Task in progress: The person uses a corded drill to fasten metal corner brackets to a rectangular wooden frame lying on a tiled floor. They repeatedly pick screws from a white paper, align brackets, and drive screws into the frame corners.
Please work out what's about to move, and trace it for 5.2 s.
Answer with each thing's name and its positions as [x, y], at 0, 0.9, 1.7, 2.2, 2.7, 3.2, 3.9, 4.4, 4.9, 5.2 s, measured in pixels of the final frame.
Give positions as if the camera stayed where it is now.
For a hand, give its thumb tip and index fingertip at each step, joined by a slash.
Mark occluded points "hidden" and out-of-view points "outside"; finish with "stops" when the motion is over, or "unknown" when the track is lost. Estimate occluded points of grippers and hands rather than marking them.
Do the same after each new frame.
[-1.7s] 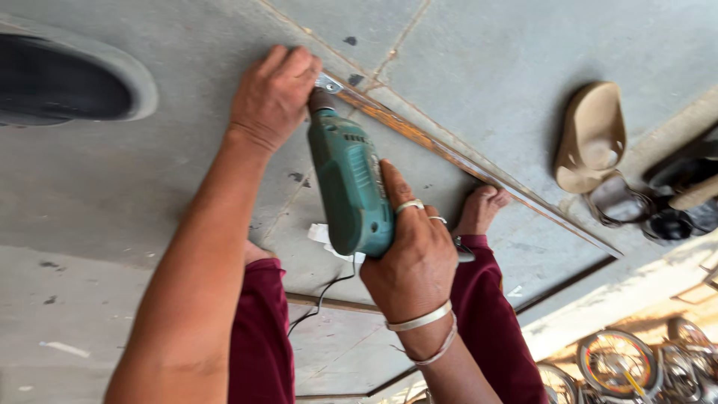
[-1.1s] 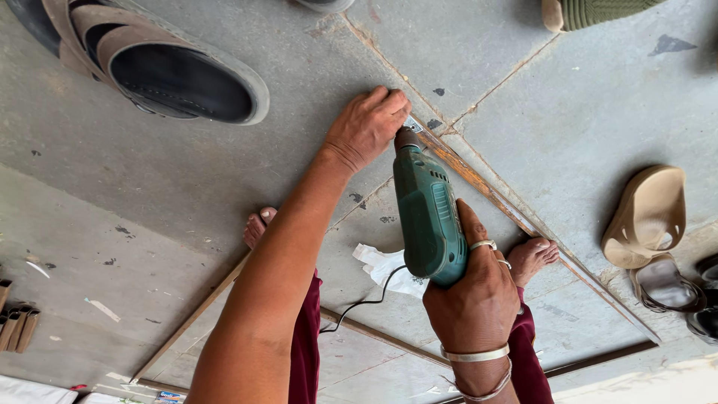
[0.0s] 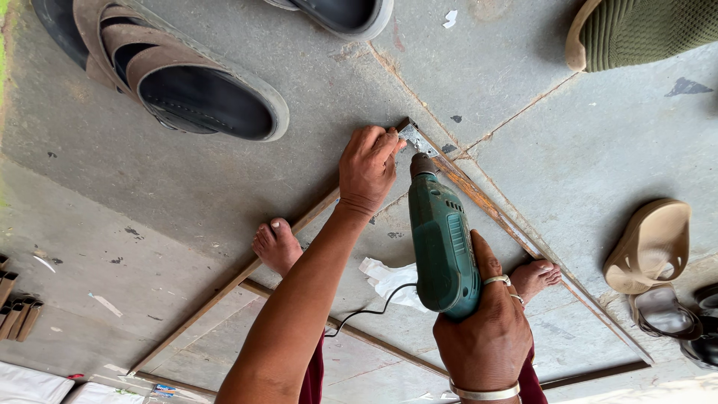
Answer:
teal corded drill: [443, 245] [448, 180] [435, 67] outside outside [553, 117] [657, 67] outside outside outside
small silver screw: [416, 143] [410, 111] [401, 54] [402, 6] outside stops
left hand: [401, 141]/[397, 134] [481, 149]/[443, 157] [476, 2]/[452, 49] outside outside outside outside [551, 89]/[541, 82] [544, 97]/[530, 89] [533, 88]/[530, 95]
right hand: [452, 295]/[478, 233] [466, 242]/[490, 169] [469, 140]/[481, 79] [489, 57]/[497, 2] [531, 40]/outside [582, 179]/[599, 97] [690, 139]/[701, 68] outside outside outside

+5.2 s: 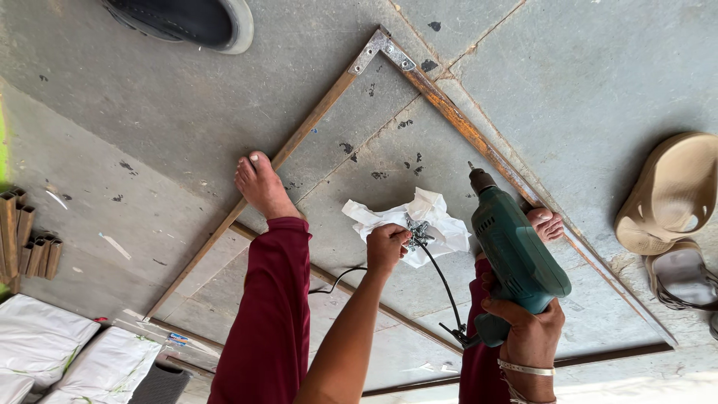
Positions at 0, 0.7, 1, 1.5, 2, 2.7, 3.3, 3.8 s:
teal corded drill: [514, 252] [493, 253] [480, 238] [467, 208] [468, 191] [446, 150] [492, 25] outside
small silver screw: hidden [375, 151] [378, 121] [366, 98] [368, 75] [378, 44] outside outside
left hand: [410, 230]/[411, 232] [387, 153]/[391, 152] [371, 119]/[382, 117] [357, 92]/[368, 95] [361, 64]/[374, 76] [373, 34]/[383, 40] outside outside
right hand: [488, 301]/[509, 274] [480, 317]/[488, 272] [463, 304]/[474, 257] [447, 274]/[462, 226] [455, 257]/[463, 222] [454, 201]/[490, 128] [477, 104]/[549, 1] [472, 74]/outside

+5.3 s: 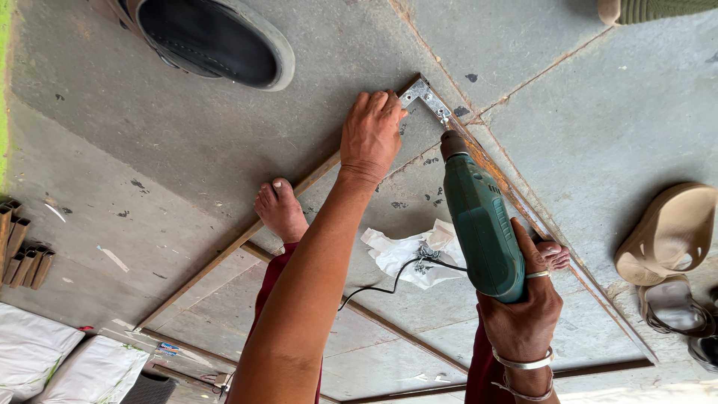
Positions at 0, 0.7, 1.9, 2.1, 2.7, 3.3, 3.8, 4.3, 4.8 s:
teal corded drill: [482, 224] [476, 216] [454, 191] [464, 190] [481, 219] [512, 299] [500, 305] [491, 303] [481, 296]
small silver screw: [443, 117] [446, 119] [446, 125] [446, 125] [450, 131] [458, 120] stops
left hand: [401, 110]/[394, 95] [396, 109]/[396, 105] [390, 96]/[392, 82] [394, 100]/[395, 84] [403, 120]/[406, 105] [406, 130]/[400, 114] [406, 167]/[422, 155] [411, 171]/[432, 162] [415, 166]/[435, 158]
right hand: [476, 270]/[520, 225] [473, 265]/[513, 211] [485, 262]/[506, 173] [500, 260]/[513, 168] [515, 281]/[525, 197] [501, 363]/[534, 312] [486, 367]/[510, 315] [477, 362]/[510, 307] [480, 345]/[517, 290]

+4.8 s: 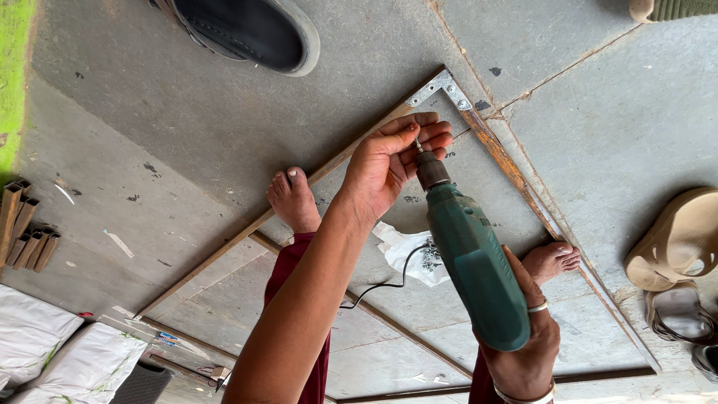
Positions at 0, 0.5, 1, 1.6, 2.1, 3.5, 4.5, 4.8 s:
teal corded drill: [473, 261] [454, 195] [449, 169] [427, 125] [423, 114] [547, 355] [523, 330] [505, 323]
small silver screw: [416, 140] [433, 94] [432, 82] [427, 75] [424, 73] [440, 99] stops
small silver screw: hidden hidden hidden hidden hidden hidden [440, 227] [426, 222]
left hand: [414, 124]/[434, 118] [423, 90]/[440, 93] [419, 67]/[434, 87] [439, 57]/[448, 87] [438, 37]/[448, 69] [451, 266]/[438, 257] [434, 224]/[442, 222] [417, 214]/[425, 214]
right hand: [470, 310]/[510, 255] [469, 244]/[496, 186] [464, 218]/[491, 153] [456, 185]/[469, 91] [462, 166]/[465, 104] [527, 402]/[537, 366] [503, 388]/[520, 335] [485, 382]/[505, 330]

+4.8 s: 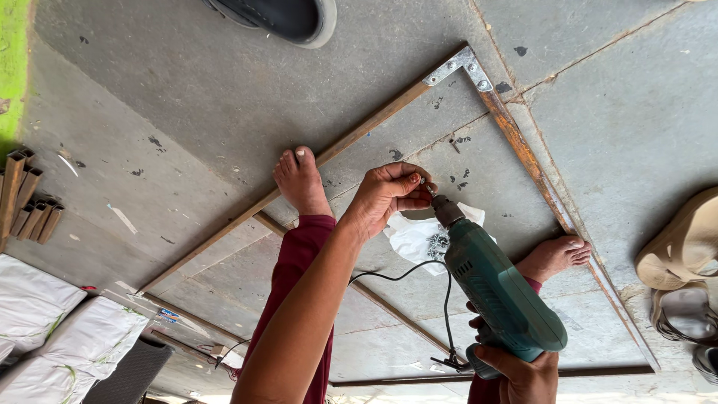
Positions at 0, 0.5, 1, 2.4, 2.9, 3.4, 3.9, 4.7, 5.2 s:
teal corded drill: [501, 292] [497, 291] [473, 286] [445, 147] [415, 126] [418, 126] [432, 148] [473, 362] outside
small silver screw: [426, 186] [419, 182] [416, 177] [422, 23] outside outside [417, 37] hidden hidden
left hand: [417, 178]/[426, 178] [415, 179]/[424, 180] [414, 169]/[421, 174] [424, 71]/[448, 122] [435, 74]/[450, 109] [431, 74]/[450, 104] [445, 92]/[458, 118] [412, 281]/[394, 279] [507, 329]/[480, 303]
right hand: [477, 349]/[500, 300] [478, 347]/[502, 300] [476, 331]/[508, 273] [478, 201]/[484, 111] [456, 186]/[456, 155] [457, 174]/[456, 154] [466, 192]/[469, 118] [461, 402]/[457, 369] outside

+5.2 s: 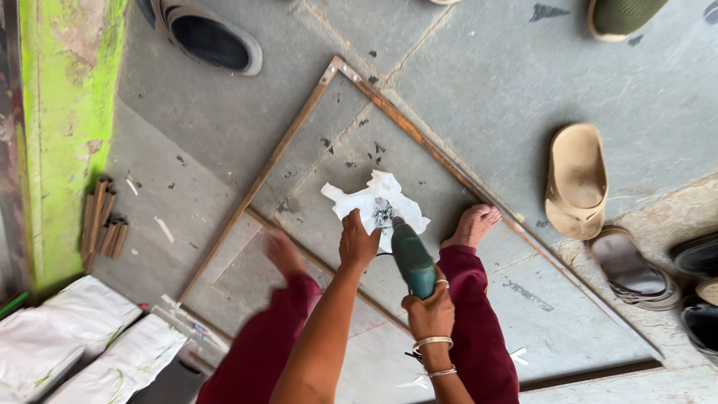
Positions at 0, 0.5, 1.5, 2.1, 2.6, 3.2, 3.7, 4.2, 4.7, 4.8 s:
teal corded drill: [413, 260] [409, 302] [449, 396] outside outside [447, 372] [461, 345] stops
white paper holding screws: [378, 210] [375, 225] [356, 224] [447, 272] [495, 313] stops
long rusty brown frame bar: [489, 202] [489, 202] [489, 202] [489, 202] [489, 202] [489, 202] [474, 196] [468, 202] stops
dark brown frame bar: [527, 385] [527, 385] [527, 385] [527, 385] [527, 385] [527, 385] [527, 385] [534, 340] stops
left hand: [380, 230]/[356, 209] [389, 201]/[369, 186] [370, 238]/[334, 226] [473, 302]/[447, 281] [523, 351]/[517, 321] [554, 364]/[562, 348] [580, 331]/[591, 330] [576, 336]/[586, 331] stops
right hand: [408, 300]/[434, 262] [399, 344]/[428, 311] outside/[444, 391] outside outside [441, 389]/[445, 368] [456, 358]/[466, 345] [546, 368]/[551, 369] [543, 368]/[548, 368] [542, 367]/[546, 367]

